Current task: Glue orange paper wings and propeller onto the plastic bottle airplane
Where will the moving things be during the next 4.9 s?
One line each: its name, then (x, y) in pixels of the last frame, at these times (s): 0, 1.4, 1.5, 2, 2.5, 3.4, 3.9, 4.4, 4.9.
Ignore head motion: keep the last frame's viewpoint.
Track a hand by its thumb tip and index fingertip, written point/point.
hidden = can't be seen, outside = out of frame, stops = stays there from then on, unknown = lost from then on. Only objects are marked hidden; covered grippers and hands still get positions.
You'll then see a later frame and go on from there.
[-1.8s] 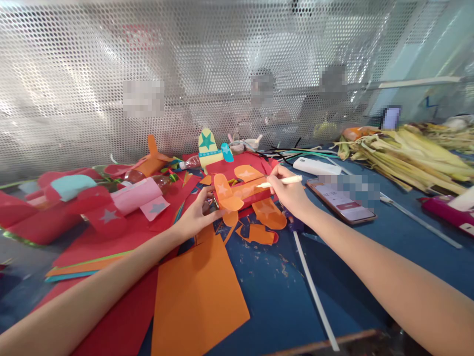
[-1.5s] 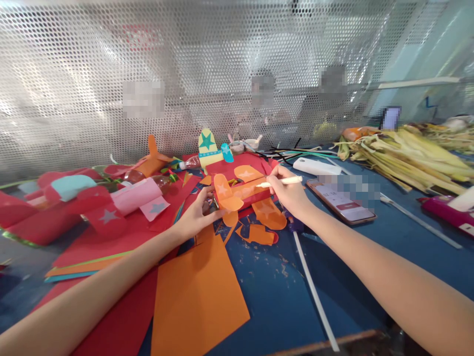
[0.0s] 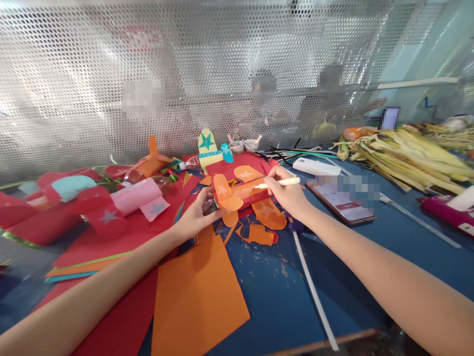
right hand: (268, 180)/(274, 186) (267, 180)/(273, 186) (268, 180)/(273, 186) (268, 179)/(274, 186) (269, 179)/(275, 185) (269, 179)/(276, 185) (270, 179)/(276, 185) (269, 180)/(275, 186) (268, 168)/(273, 184)

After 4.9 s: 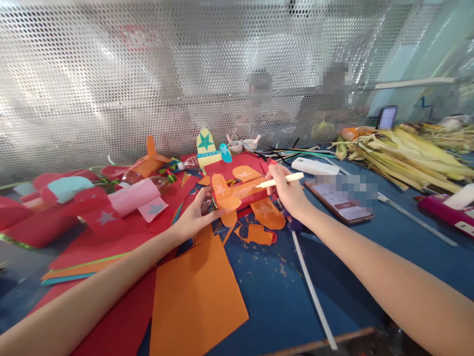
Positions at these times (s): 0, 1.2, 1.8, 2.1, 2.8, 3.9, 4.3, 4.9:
right hand: (267, 168)/(271, 183) (264, 181)/(274, 185) stops

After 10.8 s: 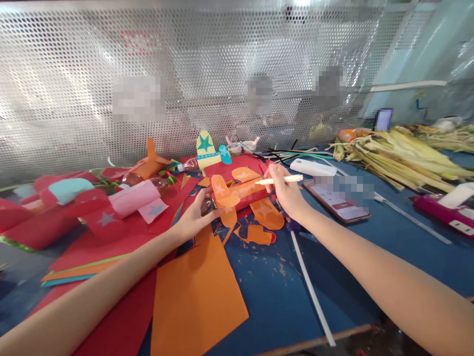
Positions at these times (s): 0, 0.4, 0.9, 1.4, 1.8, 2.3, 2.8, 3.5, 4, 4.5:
right hand: (266, 168)/(270, 182) (260, 181)/(269, 187) (258, 183)/(267, 189) (258, 184)/(267, 189) (258, 184)/(268, 188) (260, 184)/(269, 188) stops

